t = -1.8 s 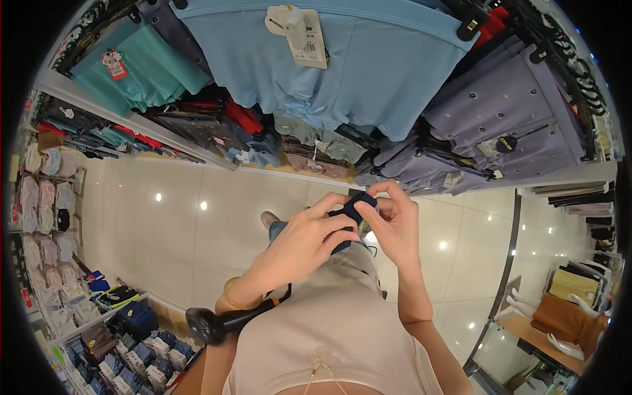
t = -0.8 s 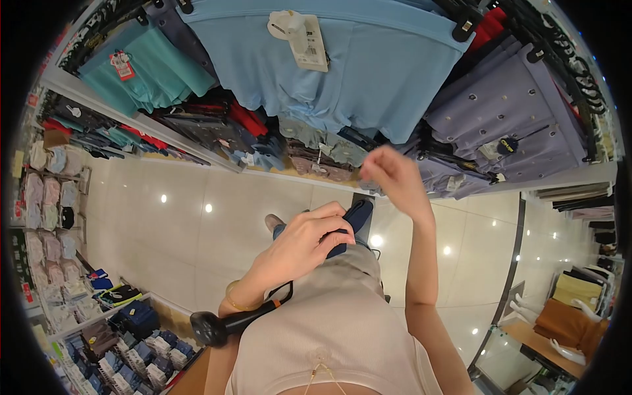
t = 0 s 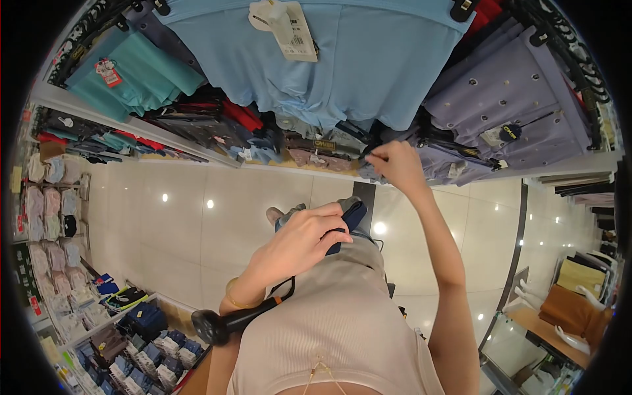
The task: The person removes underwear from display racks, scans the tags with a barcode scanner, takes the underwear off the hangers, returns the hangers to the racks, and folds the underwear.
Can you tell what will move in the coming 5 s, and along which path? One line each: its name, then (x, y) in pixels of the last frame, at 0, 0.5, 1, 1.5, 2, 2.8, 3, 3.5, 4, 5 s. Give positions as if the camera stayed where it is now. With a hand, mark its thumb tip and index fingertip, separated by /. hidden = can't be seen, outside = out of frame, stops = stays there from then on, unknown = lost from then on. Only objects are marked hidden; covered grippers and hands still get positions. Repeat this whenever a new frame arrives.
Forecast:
light blue printed boxer briefs with navy waistband: (346, 221) (363, 247) (350, 254) (342, 266) (341, 255) (344, 229) (334, 230) (350, 238) (337, 225) (310, 212)
black clip hanger with yellow logo: (325, 147) (336, 206) (283, 178) (252, 200) (258, 198) (349, 186) (388, 180) (382, 210) (369, 195) (370, 200)
left hand: (347, 237)/(344, 234) (356, 261)/(353, 258) (342, 270)/(341, 266) (337, 283)/(331, 279) (339, 262)/(336, 261) (279, 216)/(281, 197) (260, 205)/(243, 163) (282, 201)/(290, 170) (267, 176)/(275, 167) (287, 184)/(279, 182)
right hand: (371, 157)/(377, 157) (396, 206)/(383, 221) (369, 225)/(358, 232) (347, 231)/(342, 223) (348, 227)/(357, 209) (443, 204)/(450, 189) (453, 223)/(459, 211) (437, 238)/(442, 226) (422, 235)/(426, 226) (312, 164)/(319, 173)

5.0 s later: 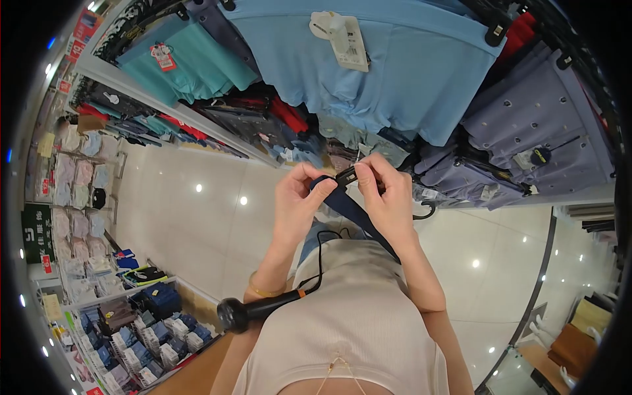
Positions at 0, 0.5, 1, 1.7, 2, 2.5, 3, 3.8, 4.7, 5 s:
light blue printed boxer briefs with navy waistband: (351, 209) (346, 205) (317, 196) (233, 162) (203, 172) (226, 194) (209, 195) (247, 210) (367, 171) (366, 165)
black clip hanger with yellow logo: (407, 205) (408, 209) (372, 178) hidden hidden hidden hidden (224, 188) (378, 146) (387, 134)
black and orange barcode scanner: (251, 311) (251, 311) (251, 311) (188, 285) (183, 276) (223, 205) (242, 226) (322, 216) (430, 207) (437, 195)
left hand: (333, 181)/(324, 179) (337, 173)/(333, 173) (331, 230)/(332, 183) (177, 183)/(185, 172) (162, 184)/(172, 171) (185, 208)/(200, 193) (180, 197)/(189, 188) (216, 241)/(225, 216) (315, 135)/(327, 140) (321, 118)/(326, 121)
right hand: (358, 165)/(363, 174) (353, 166)/(358, 179) (286, 142)/(295, 146) (187, 285)/(197, 278) (169, 285)/(181, 276) (179, 226)/(187, 221) (204, 250)/(214, 240) (287, 219)/(296, 212) (422, 194)/(428, 191) (428, 182)/(431, 179)

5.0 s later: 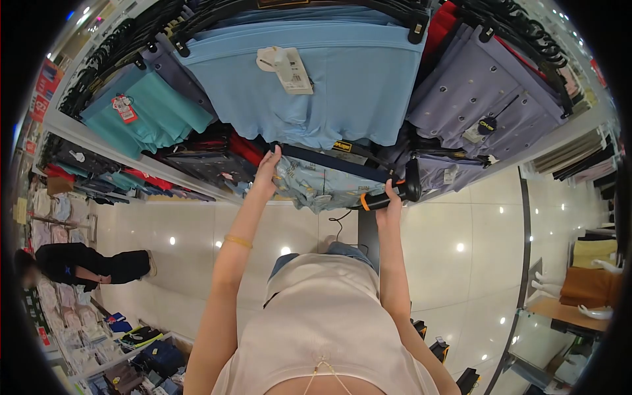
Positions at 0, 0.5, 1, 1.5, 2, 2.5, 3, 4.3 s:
light blue printed boxer briefs with navy waistband: (328, 181) (316, 177) (320, 165) (320, 165) (320, 165) (320, 165) (320, 165) hidden
black clip hanger with yellow logo: (342, 147) (320, 153) (318, 150) hidden hidden hidden hidden hidden
black and orange barcode scanner: (401, 191) (386, 176) (390, 184) (355, 242) (357, 257) (390, 242) (468, 241) (541, 157)
left hand: (278, 146)/(283, 148) (265, 158)/(270, 156) (272, 165)/(269, 168) (267, 168)/(261, 157) (266, 156)/(264, 152) (382, 264)/(387, 254) (486, 256)/(483, 253) (557, 162)/(552, 161)
right hand: (389, 181)/(392, 177) (371, 172)/(379, 168) (375, 183)/(380, 182) (339, 247)/(345, 243) (340, 263)/(345, 260) (398, 263)/(393, 249) (484, 261)/(477, 247) (553, 160)/(550, 162)

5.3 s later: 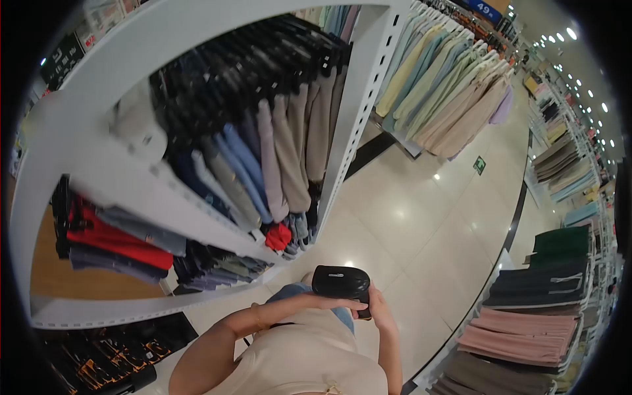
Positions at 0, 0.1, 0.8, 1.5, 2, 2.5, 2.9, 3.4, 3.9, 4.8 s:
black and orange barcode scanner: (344, 285) (349, 263) (390, 150) (334, 88) (304, 42) (308, 16) (267, 26) (235, 20) (219, 13) (199, 6)
left hand: (366, 307)/(359, 313) (372, 286)/(364, 294) (410, 144)/(410, 145) (329, 80)/(332, 84) (316, 42)/(316, 46) (318, 15)/(317, 17) (274, 23)/(273, 27) (240, 17)/(238, 20) (220, 11)/(220, 14) (204, 4)/(202, 7)
right hand: (370, 280)/(353, 295) (374, 260)/(357, 275) (415, 160)/(403, 158) (365, 98)/(358, 96) (342, 54)/(336, 54) (306, 6)/(300, 6) (280, 9)/(276, 9) (251, 12)/(252, 14) (234, 11)/(236, 12) (210, 14)/(210, 14)

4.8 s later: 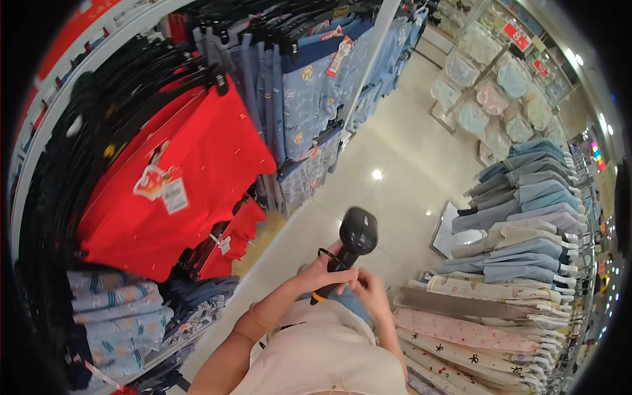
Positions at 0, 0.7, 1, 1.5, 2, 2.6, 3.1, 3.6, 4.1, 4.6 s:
black and orange barcode scanner: (354, 240) (352, 203) (377, 137) (406, 94) (427, 70) (409, 67) (416, 62) (435, 73) (438, 115) (439, 183)
left hand: (353, 277)/(359, 250) (357, 218)/(351, 203) (384, 136)/(383, 137) (413, 96)/(413, 100) (434, 71)/(428, 65) (428, 68)/(417, 65) (435, 77)/(425, 77) (448, 84)/(438, 86) (455, 120)/(444, 117) (439, 164)/(433, 168)
right hand: (350, 281)/(350, 280) (358, 162)/(358, 172) (401, 138)/(404, 146) (415, 128)/(418, 133) (425, 83)/(417, 79) (420, 71)/(413, 70) (424, 66)/(413, 62) (445, 80)/(440, 80) (450, 127)/(441, 122) (459, 169)/(452, 177)

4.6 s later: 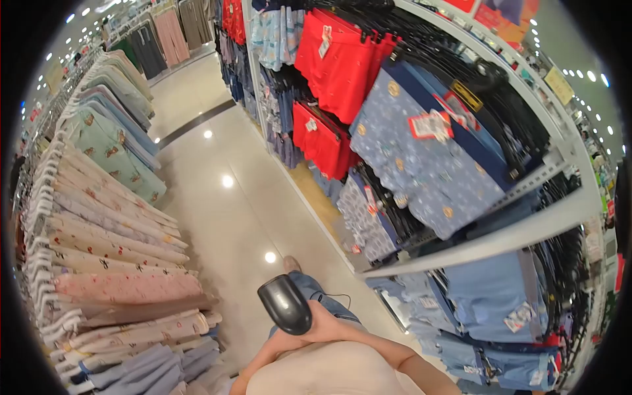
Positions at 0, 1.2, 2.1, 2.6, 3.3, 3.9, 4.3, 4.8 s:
black and orange barcode scanner: (286, 304) (281, 59) (258, 67) (289, 79) (311, 71) (309, 58) (304, 66) (326, 95)
red boxer briefs with tag on hanger: (334, 67) (315, 56) (309, 34) (321, 29) stops
red boxer briefs on hanger: hidden (372, 44) (372, 44) (372, 44) (349, 47) (343, 57) (351, 44) (353, 47)
left hand: (316, 332)/(313, 320) (281, 67)/(292, 59) (267, 88)/(274, 77) (321, 101)/(330, 89) (336, 89)/(344, 81) (335, 79)/(343, 72) (329, 87)/(339, 74) (322, 106)/(333, 98)
right hand: (290, 335)/(284, 317) (317, 115)/(323, 107) (342, 79)/(350, 63) (358, 72)/(360, 61) (340, 82)/(341, 63) (351, 73)/(351, 59) (358, 67)/(362, 55) (348, 62)/(362, 52)

